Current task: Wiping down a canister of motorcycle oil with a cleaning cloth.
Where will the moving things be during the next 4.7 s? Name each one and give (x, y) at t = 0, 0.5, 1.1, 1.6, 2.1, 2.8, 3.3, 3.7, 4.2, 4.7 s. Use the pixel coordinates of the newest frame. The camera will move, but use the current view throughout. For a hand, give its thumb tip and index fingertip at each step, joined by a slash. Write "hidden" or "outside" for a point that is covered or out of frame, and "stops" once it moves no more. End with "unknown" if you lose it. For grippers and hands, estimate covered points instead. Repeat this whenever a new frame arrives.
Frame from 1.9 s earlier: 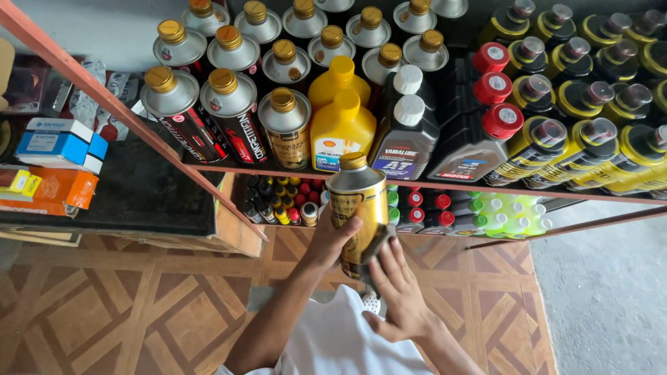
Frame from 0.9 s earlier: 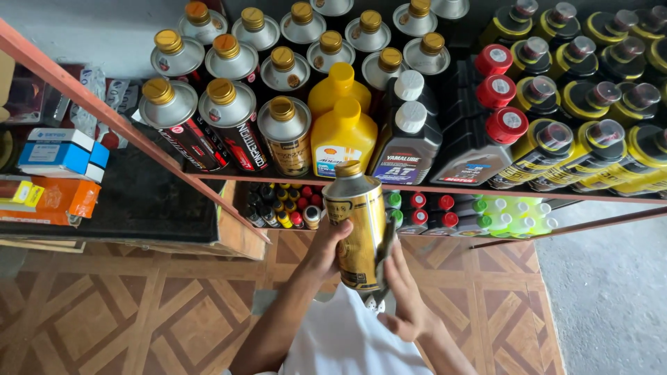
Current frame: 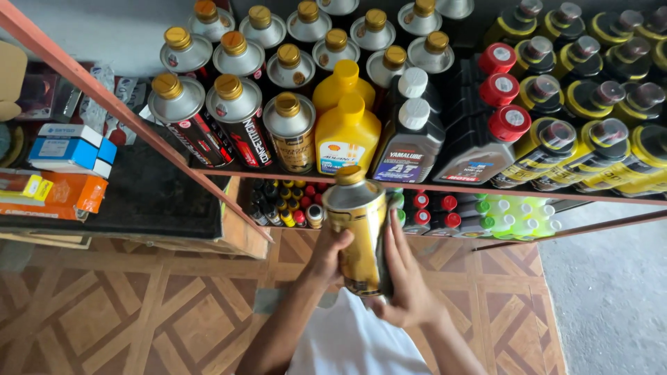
gold oil canister: (357, 229) (409, 216) (371, 206) (364, 213) (376, 220) (417, 210) (391, 207) (380, 219) stops
dark gray cleaning cloth: (387, 250) (385, 242) (383, 233) (377, 245) (396, 274) (406, 238) (413, 208) (407, 228) (402, 251) (398, 271)
left hand: (354, 240)/(367, 206) (410, 241)/(394, 181) (373, 226)/(368, 188) (357, 228)/(366, 205) (368, 233)/(377, 204) (416, 240)/(405, 176) (396, 231)/(381, 182) (374, 234)/(382, 200) (354, 234)/(377, 208) (380, 235)/(362, 186)
right hand: (369, 299)/(386, 224) (369, 264)/(434, 228) (368, 299)/(377, 239) (358, 302)/(373, 240) (364, 294)/(409, 224) (367, 263)/(437, 224) (384, 273)/(418, 193) (390, 266)/(416, 185) (358, 289)/(408, 224) (356, 284)/(413, 237)

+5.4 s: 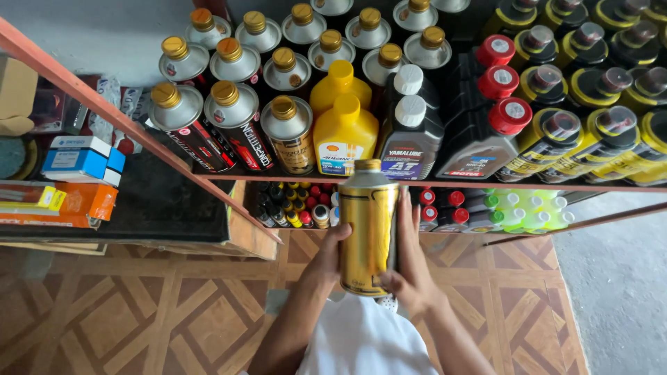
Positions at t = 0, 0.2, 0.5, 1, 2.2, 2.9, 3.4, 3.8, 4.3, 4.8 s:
gold oil canister: (368, 229) (362, 236) (355, 229) (361, 228) (371, 212) (368, 219) (355, 210) (362, 222) (383, 241) (376, 228)
dark gray cleaning cloth: (394, 240) (383, 228) (381, 259) (396, 269) (368, 281) (392, 268) (369, 284) (381, 287) (385, 201) (402, 261)
left hand: (350, 232)/(372, 221) (344, 237)/(371, 230) (341, 238)/(363, 218) (374, 247)/(364, 210) (389, 247)/(359, 181) (385, 256)/(358, 193) (378, 249)/(346, 186) (377, 258)/(347, 194) (399, 281)/(376, 209) (397, 264)/(370, 202)
right hand: (385, 274)/(400, 196) (369, 269)/(385, 190) (376, 289)/(381, 216) (390, 256)/(392, 210) (361, 284)/(358, 258) (420, 250)/(379, 231) (404, 289)/(377, 258) (404, 275)/(376, 253) (416, 239)/(403, 203) (397, 304)/(397, 244)

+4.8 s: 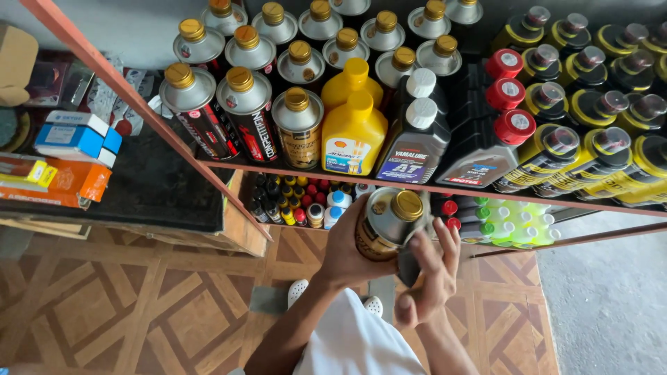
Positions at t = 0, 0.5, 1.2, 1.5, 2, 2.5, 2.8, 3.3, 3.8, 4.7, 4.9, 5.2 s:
gold oil canister: (388, 223) (373, 230) (408, 263) (393, 249) (402, 278) (406, 252) (418, 236) (479, 173) outside outside outside outside
dark gray cleaning cloth: (413, 255) (382, 216) (400, 226) (439, 235) (449, 254) (442, 220) (475, 235) (522, 186) (493, 69) outside outside outside
left hand: (405, 259)/(384, 196) (394, 249)/(376, 206) (402, 305)/(411, 238) (395, 291)/(395, 229) (408, 314)/(416, 259) (438, 290)/(412, 227) (442, 277)/(417, 211) (453, 228)/(436, 125) (432, 13)/outside outside outside (408, 16)/outside
right hand: (406, 297)/(407, 240) (351, 238)/(383, 199) (439, 271)/(413, 227) (430, 239)/(425, 222) (444, 277)/(422, 264) (453, 239)/(443, 220) (496, 243)/(494, 232) (448, 211)/(498, 116) outside outside outside outside

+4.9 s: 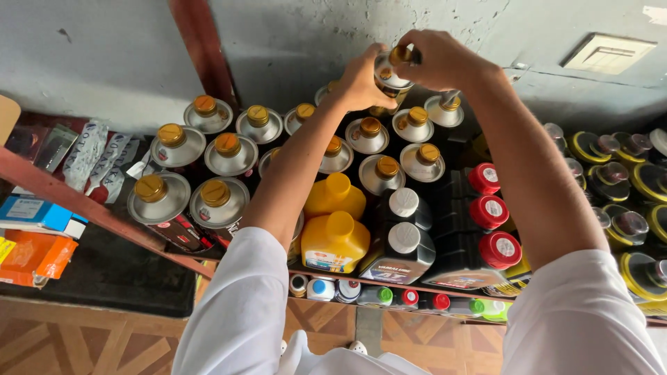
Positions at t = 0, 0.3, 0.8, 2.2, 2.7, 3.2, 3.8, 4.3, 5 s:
gold oil canister: (394, 73) (394, 84) (391, 93) (423, 134) stops
dark gray cleaning cloth: (415, 57) (403, 66) hidden (566, 235) (488, 304) (355, 367) (374, 352) outside (475, 353)
left hand: (393, 104)/(388, 49) (392, 117)/(382, 74) (389, 115)/(384, 86) (370, 238)/(387, 202) (412, 326)/(411, 285) outside/(346, 374) outside outside (481, 365)/(470, 353)
right hand: (400, 64)/(404, 50) (394, 77)/(399, 66) (390, 98)/(398, 95) (535, 232)/(530, 209) (500, 309)/(527, 271) outside/(366, 334) (392, 356)/(395, 312) outside/(484, 332) (470, 372)/(481, 325)

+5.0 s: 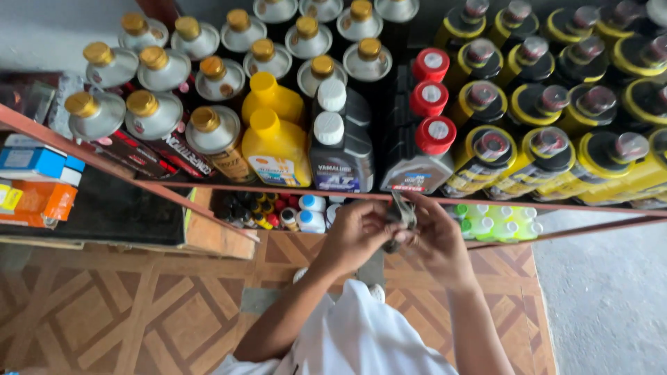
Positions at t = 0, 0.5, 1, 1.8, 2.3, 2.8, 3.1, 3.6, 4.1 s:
dark gray cleaning cloth: (400, 219) (378, 219) (399, 166) (374, 61) (425, 41) (516, 6) (571, 45) (439, 239) (384, 279)
gold oil canister: (368, 61) (368, 61) (368, 61) (379, 56) (377, 28) (437, 17) (421, 128) (352, 253) (360, 238)
left hand: (402, 226)/(395, 219) (374, 226)/(370, 227) (403, 143)/(393, 144) (359, 64)/(364, 13) (368, 63)/outside unknown
right hand: (397, 237)/(409, 196) (383, 231)/(380, 223) (417, 167)/(409, 136) (373, 91)/(377, 58) (384, 69)/(385, 11) outside (491, 157)/(481, 77) (438, 230)/(453, 194) (389, 309)/(409, 231)

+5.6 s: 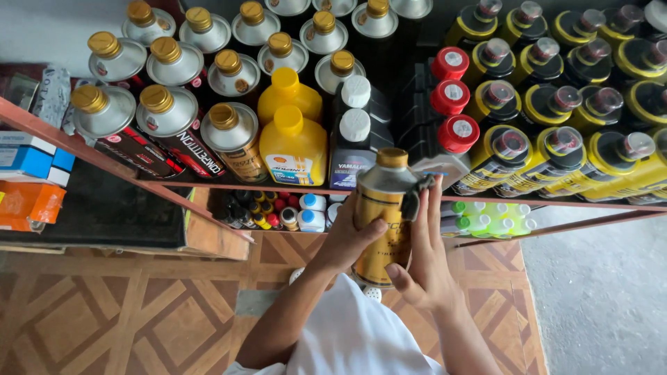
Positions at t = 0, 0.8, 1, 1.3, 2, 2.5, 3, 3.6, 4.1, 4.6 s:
dark gray cleaning cloth: (415, 198) (383, 245) (397, 212) (387, 226) (376, 206) (360, 231) (378, 202) (402, 224) (446, 237) (427, 181)
gold oil canister: (385, 217) (366, 210) (372, 218) (367, 216) (368, 213) (365, 204) (366, 217) (360, 216) (407, 211) (386, 210)
left hand: (384, 223)/(381, 188) (358, 219)/(366, 188) (367, 214)/(372, 201) (363, 210)/(370, 201) (363, 214)/(371, 189) (359, 206)/(363, 180) (360, 215)/(369, 194) (347, 218)/(369, 193) (407, 255)/(392, 174) (392, 235)/(378, 179)
right hand: (389, 268)/(414, 198) (391, 256)/(389, 248) (392, 225)/(398, 218) (393, 228)/(388, 223) (359, 281)/(378, 211) (352, 308)/(362, 240) (368, 297)/(373, 213) (361, 301)/(392, 219) (366, 260)/(434, 232) (383, 277)/(409, 191)

